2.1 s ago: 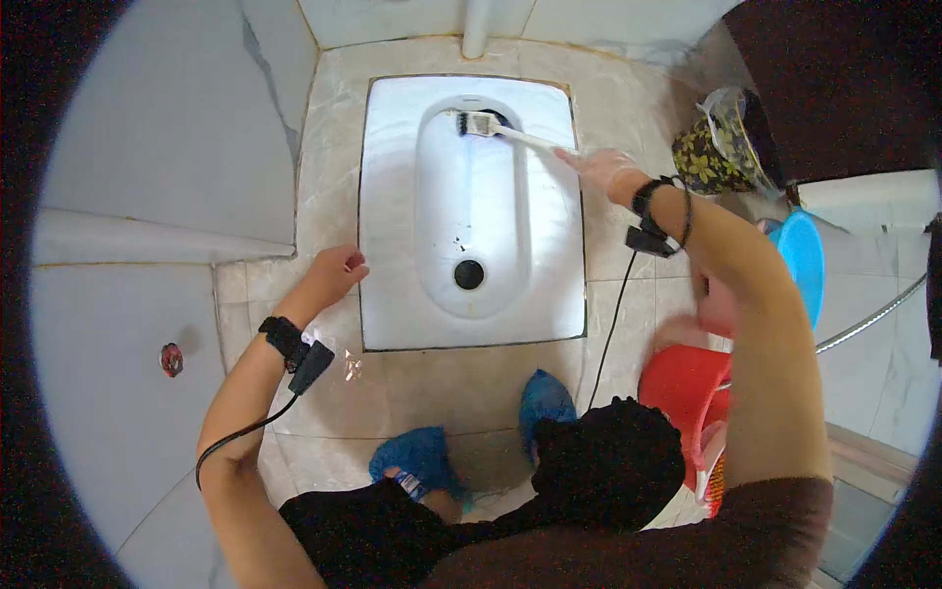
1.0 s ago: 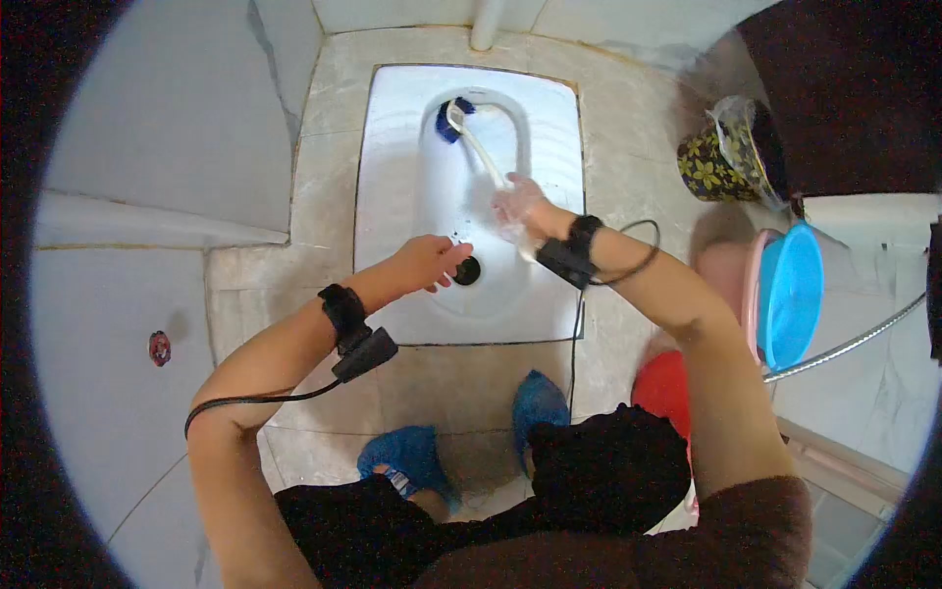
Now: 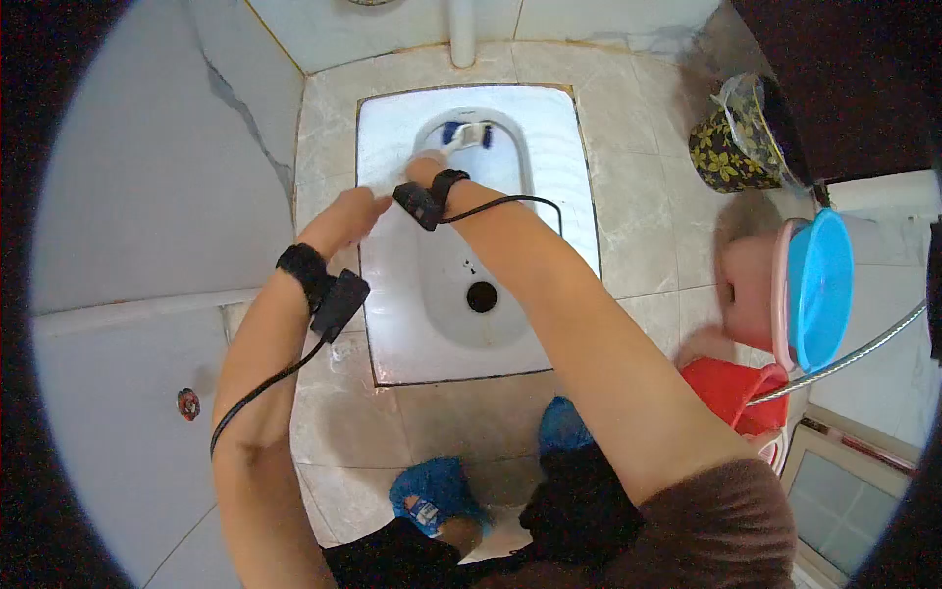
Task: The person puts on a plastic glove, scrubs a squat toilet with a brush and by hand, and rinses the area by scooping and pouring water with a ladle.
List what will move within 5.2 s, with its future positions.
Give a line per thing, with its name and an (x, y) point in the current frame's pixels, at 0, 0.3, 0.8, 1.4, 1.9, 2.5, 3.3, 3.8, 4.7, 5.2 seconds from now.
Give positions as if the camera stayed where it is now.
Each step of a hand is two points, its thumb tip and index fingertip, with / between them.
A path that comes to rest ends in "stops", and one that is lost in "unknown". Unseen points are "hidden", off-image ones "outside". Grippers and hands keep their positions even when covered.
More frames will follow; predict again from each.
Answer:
white toilet brush with blue bristles: (446, 152) (450, 178) (434, 180) (438, 194) (456, 175) (485, 172) (423, 302) (492, 238) (482, 296) (460, 174)
left hand: (386, 209)/(369, 223) (420, 254)/(415, 259) (417, 286)/(410, 265) (452, 292)/(442, 296) (453, 260)/(440, 272) (473, 258)/(474, 276) (408, 297)/(395, 291) (552, 210)/(557, 195) (533, 374)/(534, 357) (487, 316)/(508, 291)
right hand: (405, 181)/(409, 178) (433, 215)/(431, 213) (427, 218)/(428, 217) (435, 240)/(435, 239) (445, 217)/(445, 215) (468, 208)/(476, 203) (463, 324)/(457, 307) (478, 280)/(480, 277) (459, 270)/(464, 270) (443, 207)/(443, 205)

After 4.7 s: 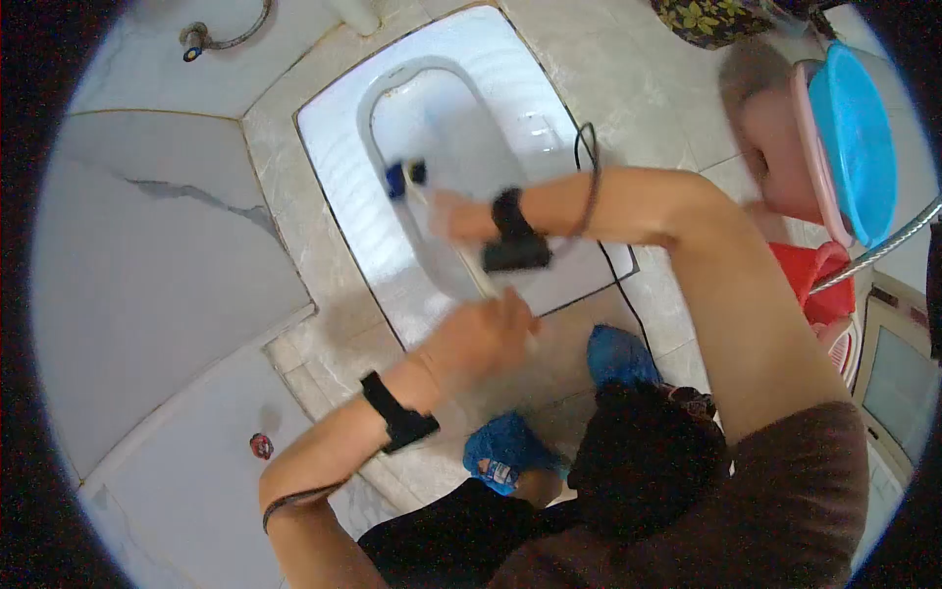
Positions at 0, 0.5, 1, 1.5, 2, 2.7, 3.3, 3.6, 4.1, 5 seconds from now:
white toilet brush with blue bristles: (465, 253) (402, 139) (491, 217) (570, 283) (500, 273) (524, 257) (500, 269) (509, 262) (418, 294) (331, 251)
left hand: (524, 330)/(520, 311) (469, 276)/(483, 242) (491, 321)/(509, 288) (439, 344)/(441, 330) (434, 346)/(437, 333) (414, 341)/(416, 330) (409, 328)/(411, 313) (411, 321)/(411, 306) (433, 297)/(430, 294) (385, 277)/(329, 257)
right hand: (449, 228)/(453, 227) (415, 172)/(415, 169) (420, 150)/(425, 148) (512, 258)/(505, 250) (534, 252)/(527, 249) (528, 249)/(521, 243) (531, 259)/(527, 257) (532, 264)/(524, 259) (387, 269)/(399, 265) (442, 268)/(433, 259)

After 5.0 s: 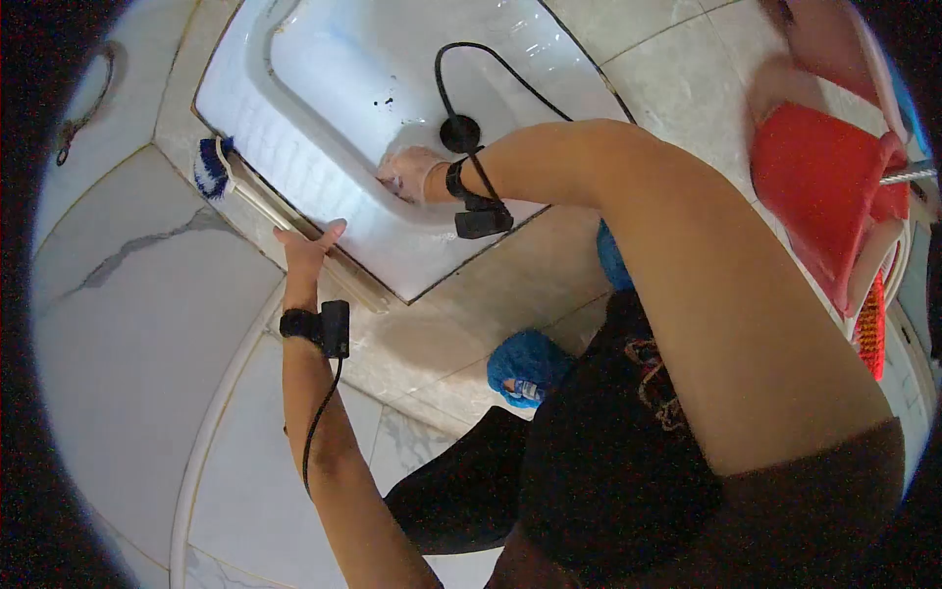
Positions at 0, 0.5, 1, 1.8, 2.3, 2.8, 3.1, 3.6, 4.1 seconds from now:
right hand: (400, 193)/(386, 186) (390, 182)/(391, 185) (400, 179)/(404, 172) (386, 127)/(389, 124) (391, 167)/(384, 163) (400, 186)/(395, 185) (395, 173)/(394, 168) (417, 194)/(415, 194) (300, 83)/(296, 81)

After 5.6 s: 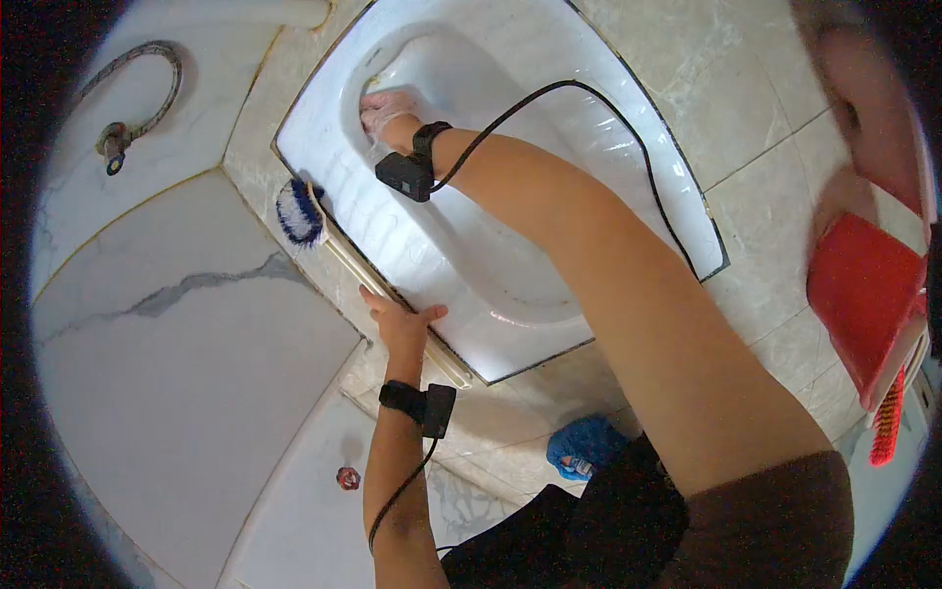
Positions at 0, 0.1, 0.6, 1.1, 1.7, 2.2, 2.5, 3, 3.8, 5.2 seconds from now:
white toilet brush with blue bristles: (365, 277) (365, 277) (365, 277) (365, 277) (365, 277) (365, 277) (365, 277) (365, 277) (368, 267) (426, 182)
left hand: (442, 312)/(360, 290) (441, 311)/(360, 291) (441, 311)/(362, 289) (438, 310)/(366, 291) (438, 306)/(371, 292) (435, 307)/(372, 291) (433, 306)/(369, 292) (440, 310)/(368, 290) (423, 305)/(362, 294) (458, 289)/(484, 301)
right hand: (363, 115)/(359, 113) (360, 122)/(354, 120) (405, 173)/(401, 167) (455, 240)/(460, 237) (517, 277)/(513, 274) (497, 290)/(494, 285) (487, 287)/(483, 282) (407, 192)/(403, 183) (476, 229)/(462, 217) (447, 238)/(439, 228)

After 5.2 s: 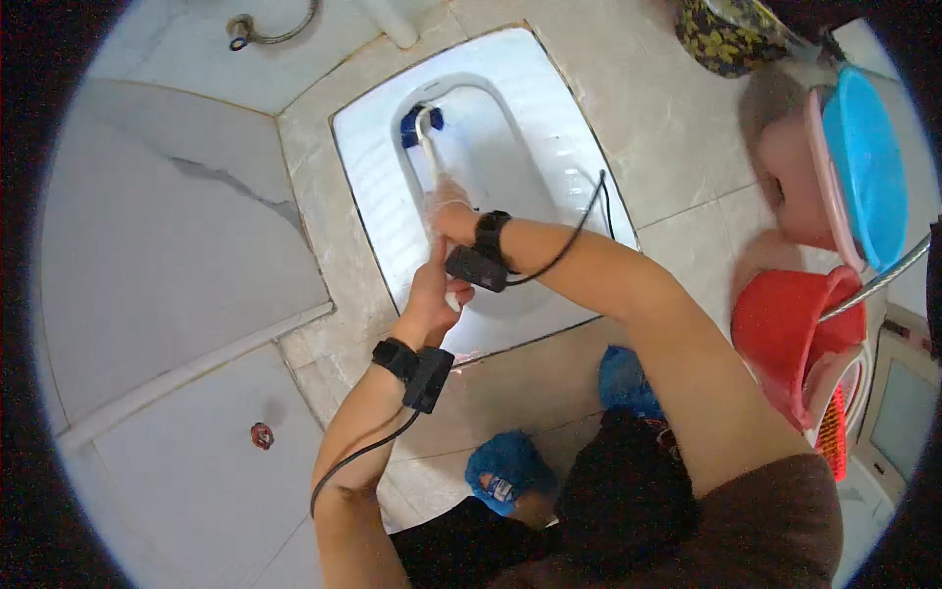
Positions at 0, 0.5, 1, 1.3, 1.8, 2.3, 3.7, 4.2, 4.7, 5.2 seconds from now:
white toilet brush with blue bristles: (439, 177) (441, 166) (452, 171) (471, 203) (464, 184) (458, 174) (457, 167) (455, 194) (454, 223) (453, 257)
left hand: (442, 241)/(457, 257) (460, 238)/(497, 250) (486, 234)/(522, 248) (505, 256)/(547, 263) (501, 238)/(545, 247) (491, 238)/(531, 247) (433, 189)/(443, 211) unknown
right hand: (437, 225)/(433, 217) (451, 215)/(460, 189) (460, 199)/(464, 182) (479, 226)/(478, 202) (472, 215)/(470, 189) (462, 203)/(460, 185) (462, 144)/(458, 140) unknown

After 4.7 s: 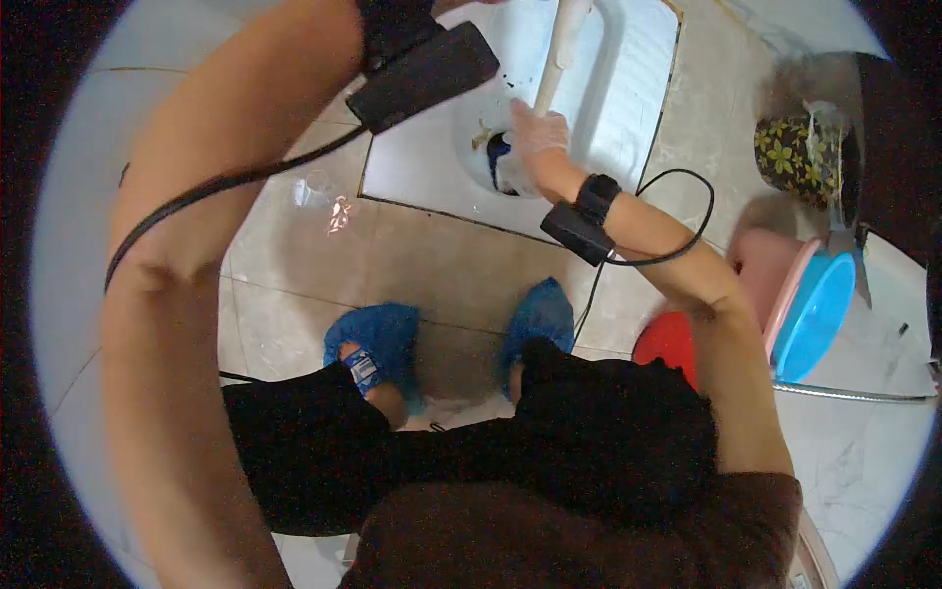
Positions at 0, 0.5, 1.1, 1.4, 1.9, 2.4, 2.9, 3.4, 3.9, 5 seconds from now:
white toilet brush with blue bristles: (553, 69) (538, 90) (542, 62) (537, 35) (574, 40) (566, 58) (572, 74) (557, 98) (583, 80) (573, 70)

